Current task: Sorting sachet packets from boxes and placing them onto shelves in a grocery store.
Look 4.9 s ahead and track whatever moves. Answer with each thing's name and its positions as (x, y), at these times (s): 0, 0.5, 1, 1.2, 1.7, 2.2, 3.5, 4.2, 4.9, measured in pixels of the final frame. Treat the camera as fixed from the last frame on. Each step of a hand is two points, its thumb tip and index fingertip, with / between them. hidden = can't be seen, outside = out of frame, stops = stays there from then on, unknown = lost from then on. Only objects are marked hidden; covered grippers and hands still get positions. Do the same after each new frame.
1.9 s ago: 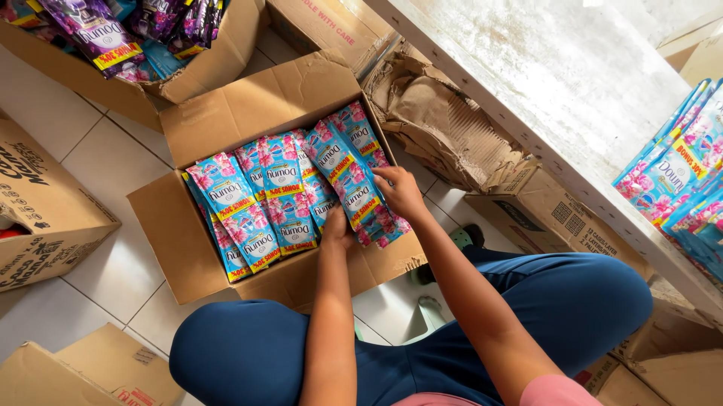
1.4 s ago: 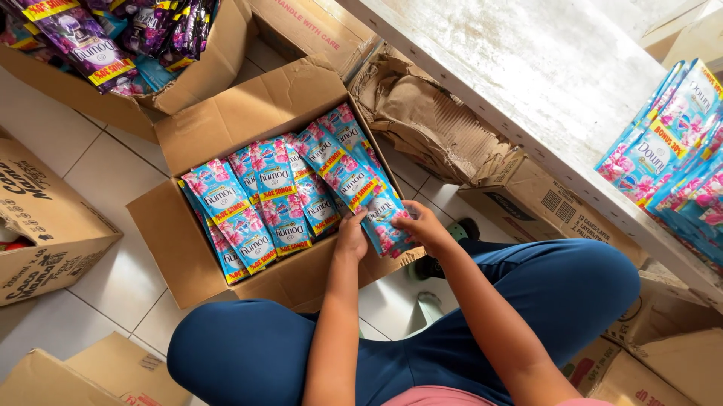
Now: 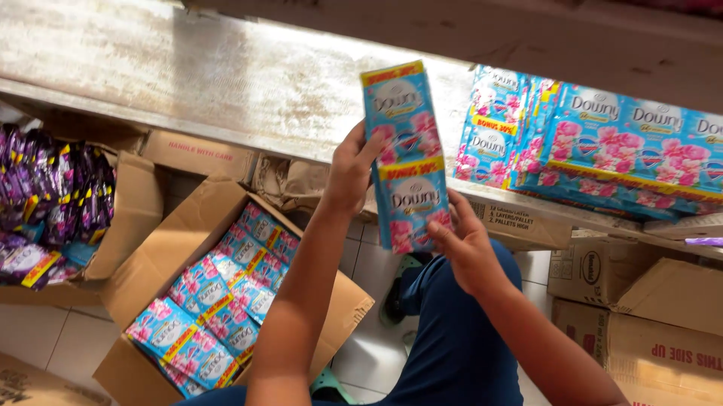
blue Downy sachet bundle: (404, 160) (451, 141) (441, 152) (433, 151) (442, 151) (448, 144) (459, 108) stops
blue Downy sachet bundle: hidden hidden hidden hidden hidden hidden (276, 256) (285, 253) (305, 271)
left hand: (378, 134)/(386, 122) (455, 69)/(455, 57) (451, 82)/(451, 71) (442, 93)/(442, 82) (446, 108)/(445, 97) (429, 125)/(431, 117) (256, 262)/(257, 260) (272, 257)/(269, 261) (283, 265)/(291, 260)
right hand: (431, 224)/(438, 187) (468, 144)/(492, 113) (447, 162)/(467, 130) (452, 167)/(464, 136) (457, 163)/(462, 144) (455, 168)/(459, 145) (307, 270)/(308, 252) (304, 262)/(309, 262) (332, 279)/(330, 278)

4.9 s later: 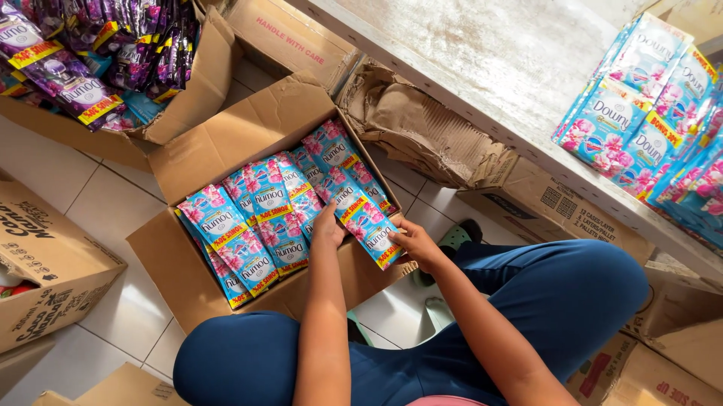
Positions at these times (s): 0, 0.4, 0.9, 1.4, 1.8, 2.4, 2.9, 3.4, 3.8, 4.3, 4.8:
blue Downy sachet bundle: (357, 212) (356, 213) (384, 192) (527, 147) (665, 141) (639, 182) (648, 185) (673, 130) stops
left hand: (333, 198)/(340, 195) (334, 196)/(330, 190) (364, 167)/(358, 152) (543, 104)/(531, 85) (704, 71)/(692, 59) outside outside (630, 99)/(620, 62) (638, 105)/(635, 65) (504, 154)/(497, 133) (360, 200)/(354, 202)
right hand: (389, 231)/(385, 229) (397, 240)/(390, 229) (431, 245)/(423, 226) (563, 241)/(557, 214) (682, 229)/(694, 199) (687, 216)/(705, 190) (711, 220)/(712, 195) (707, 223)/(709, 197) (643, 156)/(661, 133) (559, 167)/(561, 140) (389, 190)/(386, 178)

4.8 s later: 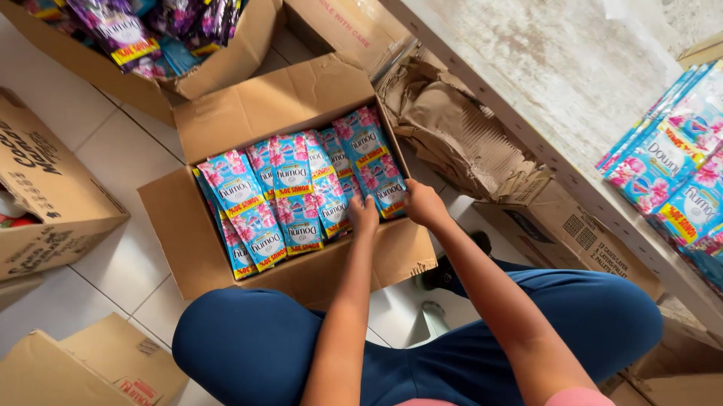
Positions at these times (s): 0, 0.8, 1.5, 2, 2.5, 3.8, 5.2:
blue Downy sachet bundle: (373, 159) (374, 167) (371, 174) (377, 180) (377, 187) (388, 213) (611, 122)
left hand: (370, 193)/(363, 194) (377, 196)/(377, 206) (369, 203)/(377, 208) (382, 209)/(384, 211) (358, 194)/(363, 197) (375, 193)/(372, 181) (672, 66)/(672, 48)
right hand: (405, 191)/(404, 179) (398, 195)/(406, 186) (395, 196)/(406, 198) (397, 202)/(408, 201) (391, 216)/(411, 206) (405, 248)/(417, 215) (627, 192)/(649, 165)

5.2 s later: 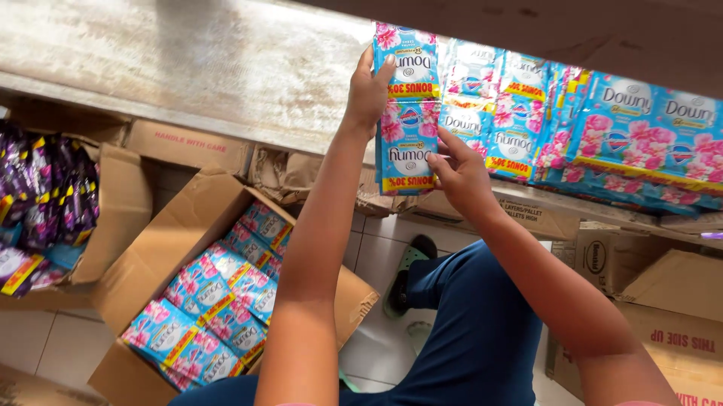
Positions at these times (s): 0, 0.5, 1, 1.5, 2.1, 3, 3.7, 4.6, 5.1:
blue Downy sachet bundle: (408, 104) (409, 133) (420, 134) (415, 136) (415, 131) (411, 98) stops
blue Downy sachet bundle: (217, 306) (217, 306) (217, 306) (217, 306) (217, 306) (217, 306) (222, 291) (266, 289) (280, 282)
left hand: (389, 58)/(387, 43) (415, 47)/(413, 36) (416, 57)/(411, 46) (404, 82)/(398, 73) (426, 56)/(423, 45) (329, 158)/(329, 140) (223, 314)/(217, 314) (249, 292)/(247, 285) (255, 280)/(246, 270)
right hand: (429, 157)/(434, 127) (430, 148)/(442, 119) (435, 156)/(453, 116) (438, 158)/(441, 130) (434, 153)/(431, 120) (373, 187)/(362, 165) (251, 294)/(248, 285) (279, 288)/(277, 277) (301, 281)/(297, 262)

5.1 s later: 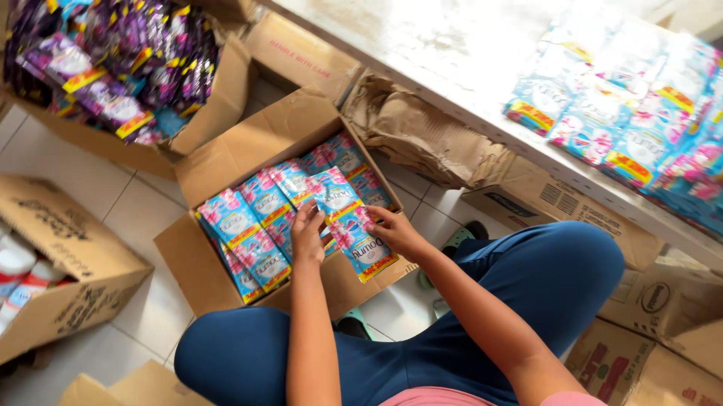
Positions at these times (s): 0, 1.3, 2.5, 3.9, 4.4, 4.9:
blue Downy sachet bundle: (348, 220) (597, 108) (585, 112) stops
left hand: (321, 212)/(315, 200) (594, 34)/(595, 37) (509, 85)/(512, 65) (253, 249)/(228, 258) (247, 250)/(229, 262) (249, 241)/(246, 249)
right hand: (367, 225)/(365, 208) (631, 120)/(662, 87) (592, 124)/(601, 88) (282, 257)/(278, 243) stops

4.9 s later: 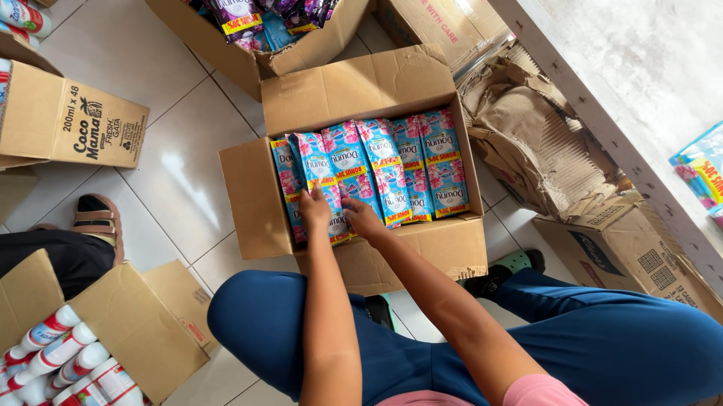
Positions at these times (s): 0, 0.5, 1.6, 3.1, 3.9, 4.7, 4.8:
blue Downy sachet bundle: (321, 182) (315, 181) (345, 186) outside outside outside outside
left hand: (314, 184)/(307, 190) (302, 179)/(307, 176) (320, 176)/(319, 170) (697, 97)/(693, 52) outside outside outside
right hand: (342, 212)/(339, 203) (345, 195)/(343, 187) (378, 206)/(372, 183) (662, 219)/(713, 184) outside outside outside

